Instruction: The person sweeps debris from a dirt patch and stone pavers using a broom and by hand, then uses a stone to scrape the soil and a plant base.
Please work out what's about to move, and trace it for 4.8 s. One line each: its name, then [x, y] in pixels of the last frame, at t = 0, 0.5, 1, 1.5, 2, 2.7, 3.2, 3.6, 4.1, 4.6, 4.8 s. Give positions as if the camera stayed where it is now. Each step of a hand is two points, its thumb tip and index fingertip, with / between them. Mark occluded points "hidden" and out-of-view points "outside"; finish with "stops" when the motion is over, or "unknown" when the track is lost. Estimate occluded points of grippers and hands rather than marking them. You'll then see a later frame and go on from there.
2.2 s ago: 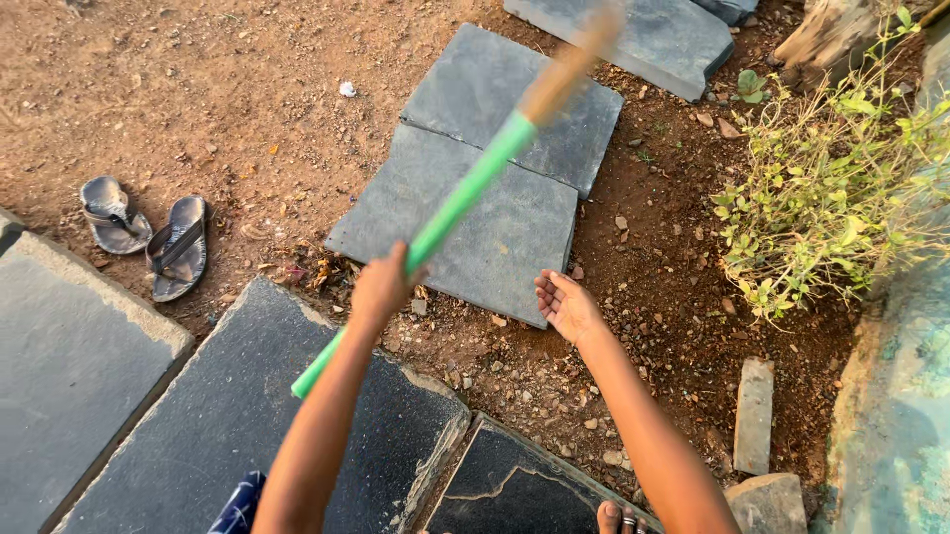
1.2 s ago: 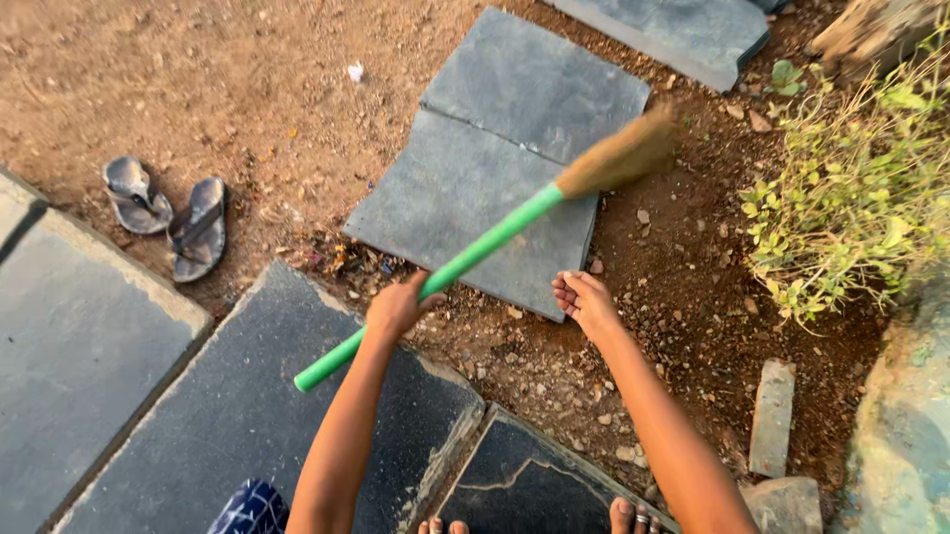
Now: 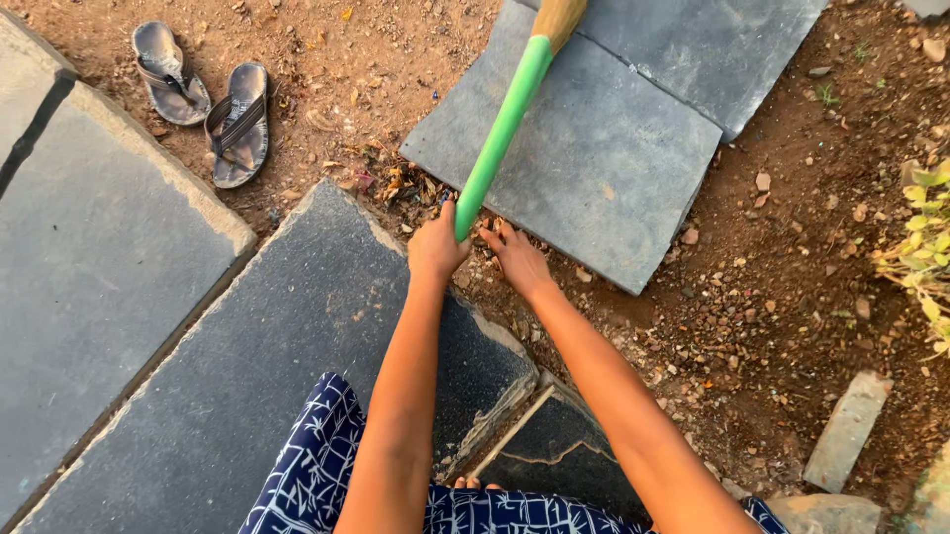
grass broom with green handle: [505, 126] [507, 122] [506, 124] [504, 114] [501, 134] [500, 138] [501, 139] [495, 144] [493, 146] [504, 144] [489, 132]
left hand: [463, 238]/[451, 211] [465, 231]/[451, 205] [468, 231]/[453, 206] [465, 232]/[448, 206] [469, 230]/[451, 207] [467, 234]/[449, 209] [466, 233]/[449, 205] [469, 233]/[450, 200] [470, 236]/[449, 208] [499, 251]/[515, 243] [500, 302]/[497, 297]
right hand: [491, 245]/[493, 232] [522, 262]/[504, 245] [519, 274]/[514, 264] [474, 150]/[471, 124] [531, 297]/[519, 270] [513, 303]/[516, 286] [478, 276]/[471, 279] [453, 292]/[449, 285] [571, 338]/[551, 332] [613, 371]/[599, 348] [608, 327]/[595, 311]

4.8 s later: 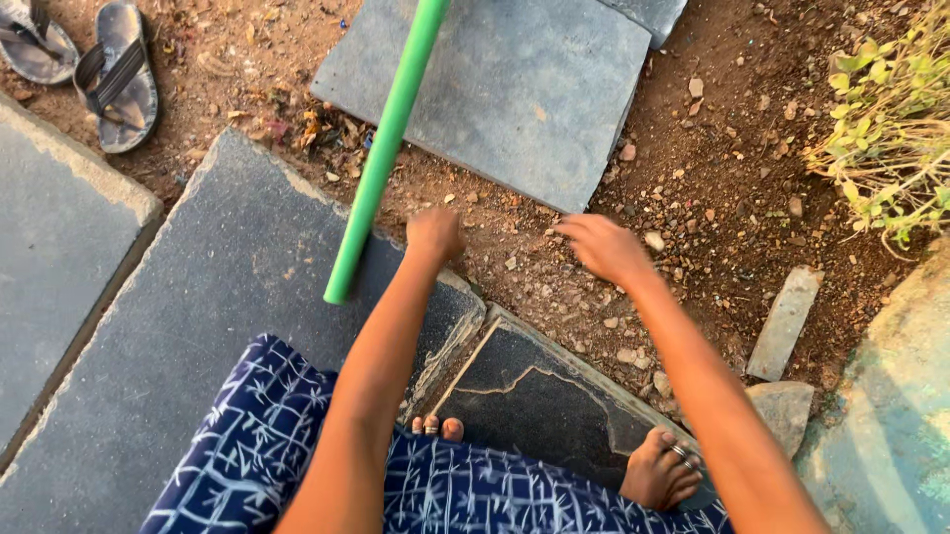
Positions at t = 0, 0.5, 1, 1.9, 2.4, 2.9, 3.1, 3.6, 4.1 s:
left hand: [451, 235]/[448, 229] [426, 217]/[421, 210] [518, 275]/[526, 254] [551, 260]/[556, 258] [555, 241]/[564, 239] [583, 244]/[586, 240] [581, 235]/[584, 234] [597, 226]/[605, 219] [601, 232]/[610, 223]
right hand: [563, 244]/[548, 230] [491, 239]/[462, 228] [651, 277]/[643, 256] [690, 280]/[710, 254] [612, 304]/[599, 272] [606, 308]/[599, 292] [570, 318]/[557, 290] [628, 260]/[622, 237] [689, 236]/[701, 207]

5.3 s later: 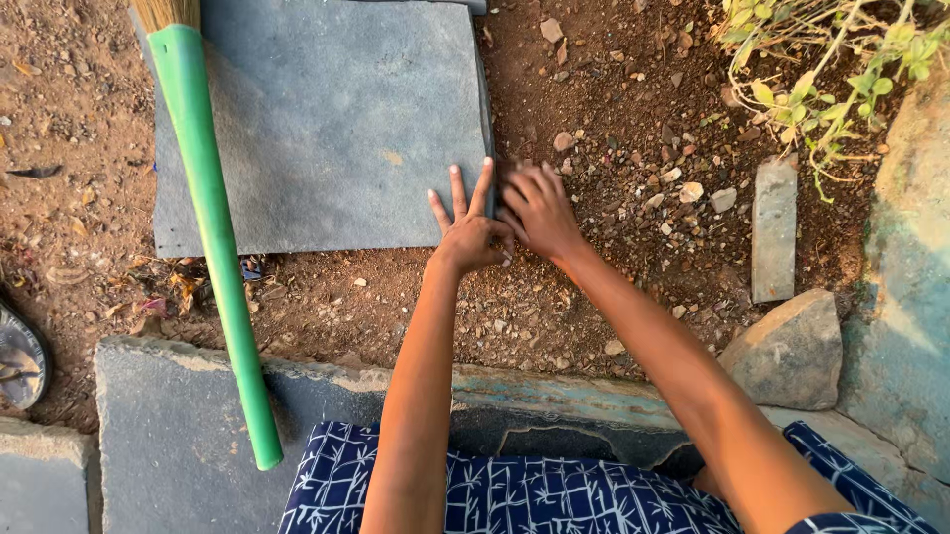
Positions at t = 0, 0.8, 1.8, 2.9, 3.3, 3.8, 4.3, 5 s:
flat rectangular stone piece: [773, 230] [773, 230] [773, 230] [776, 216] [772, 225] [785, 169] [537, 81] [749, 188]
right hand: [503, 209]/[504, 189] [540, 152]/[536, 135] [757, 159]/[780, 125] [744, 243]/[798, 223] [739, 251]/[812, 227] [761, 193]/[786, 180] [548, 119]/[557, 101] [725, 213]/[747, 207]

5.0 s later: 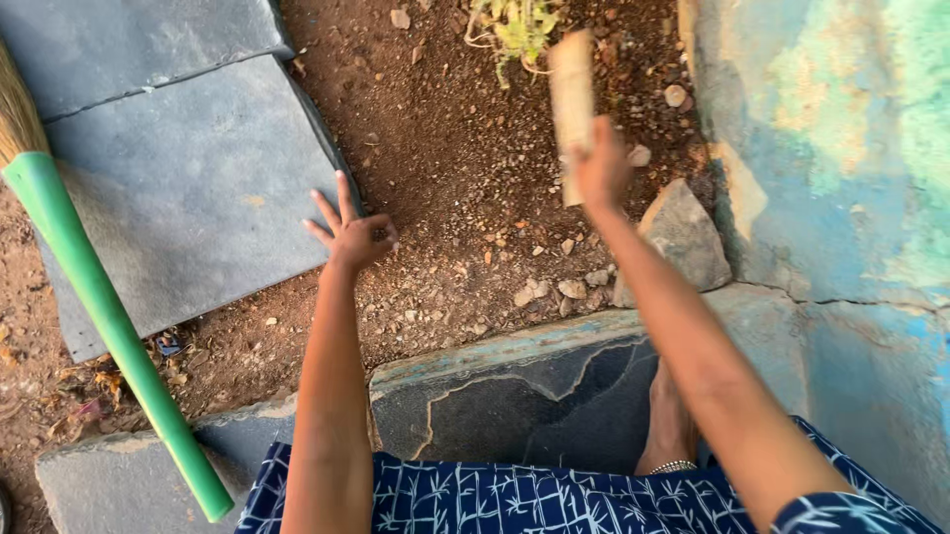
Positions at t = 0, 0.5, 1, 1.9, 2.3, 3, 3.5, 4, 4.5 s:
flat rectangular stone piece: [573, 117] [636, 97] [540, 69] [647, 78] [654, 80] [662, 77] [667, 46] [562, 68] [651, 36]
left hand: [398, 245]/[401, 238] [491, 210]/[491, 201] [482, 194]/[484, 199] [488, 194]/[488, 196] [490, 193]/[490, 196] [488, 195]/[487, 197] stops
right hand: [576, 147]/[589, 135] [646, 127]/[652, 112] [552, 107]/[563, 96] [642, 133]/[655, 102] [642, 127]/[658, 91] [653, 143]/[661, 103] [648, 116]/[656, 70] [556, 143]/[553, 98] [631, 99]/[644, 50]

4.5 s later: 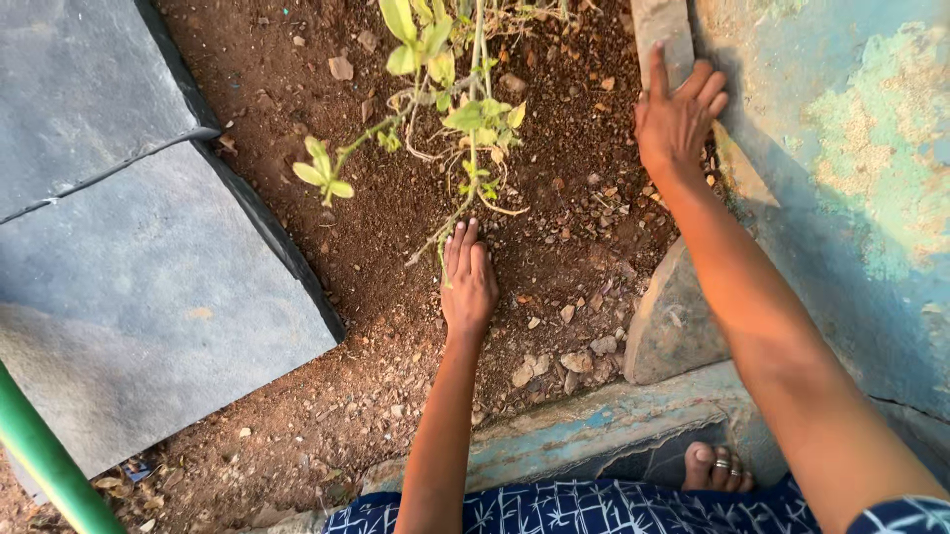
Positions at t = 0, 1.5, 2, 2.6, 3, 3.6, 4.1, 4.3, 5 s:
flat rectangular stone piece: [667, 44] [676, 96] [676, 108] [687, 122] stops
handful of small stones: hidden hidden hidden hidden [592, 286] [608, 318] [743, 207] hidden hidden
left hand: [478, 252]/[480, 252] [485, 253]/[485, 247] [481, 261]/[482, 243] [479, 332]/[476, 318] [492, 349]/[485, 350] [538, 353]/[542, 346] [550, 361]/[552, 355] [546, 360]/[550, 353] [451, 335]/[456, 330]
right hand: [641, 104]/[656, 46] [670, 153]/[677, 113] [649, 174]/[668, 120] [583, 352]/[577, 338] [589, 301]/[577, 286] [607, 312]/[594, 309] [750, 214]/[741, 193] [774, 228]/[756, 203] [495, 349]/[476, 325]

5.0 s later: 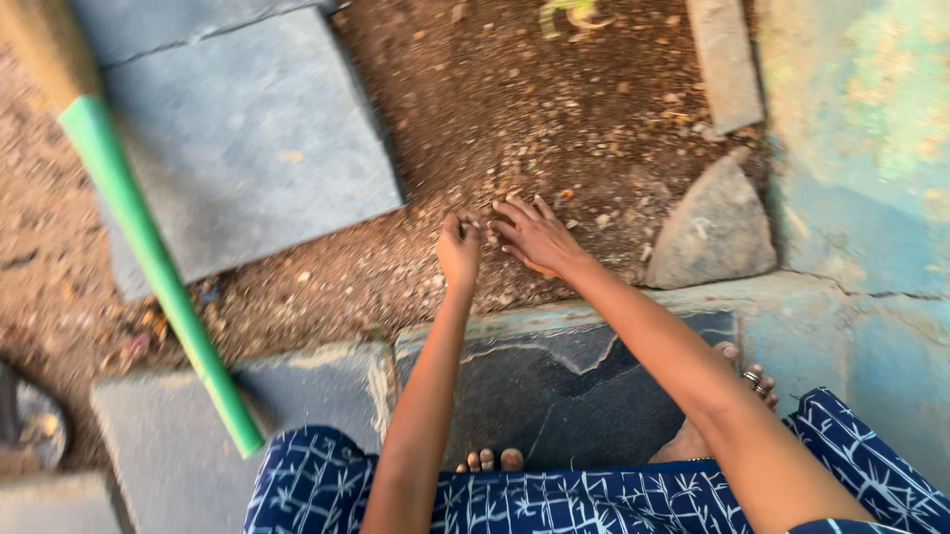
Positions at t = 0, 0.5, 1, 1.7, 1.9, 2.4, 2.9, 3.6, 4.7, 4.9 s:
left hand: [471, 227]/[476, 223] [392, 236]/[394, 235] [341, 257]/[374, 249] [350, 240]/[362, 210] [375, 224]/[348, 191] [294, 282]/[294, 274] [315, 279]/[326, 279] [347, 278]/[349, 276] [633, 138]/[615, 98] [559, 202]/[568, 190]
right hand: [507, 246]/[495, 220] [557, 178]/[551, 178] [378, 271]/[366, 259] [369, 212]/[365, 225] [372, 199]/[363, 215] [410, 258]/[404, 254] [405, 260]/[400, 255] [397, 265]/[395, 259] outside [762, 33]/[731, 27]

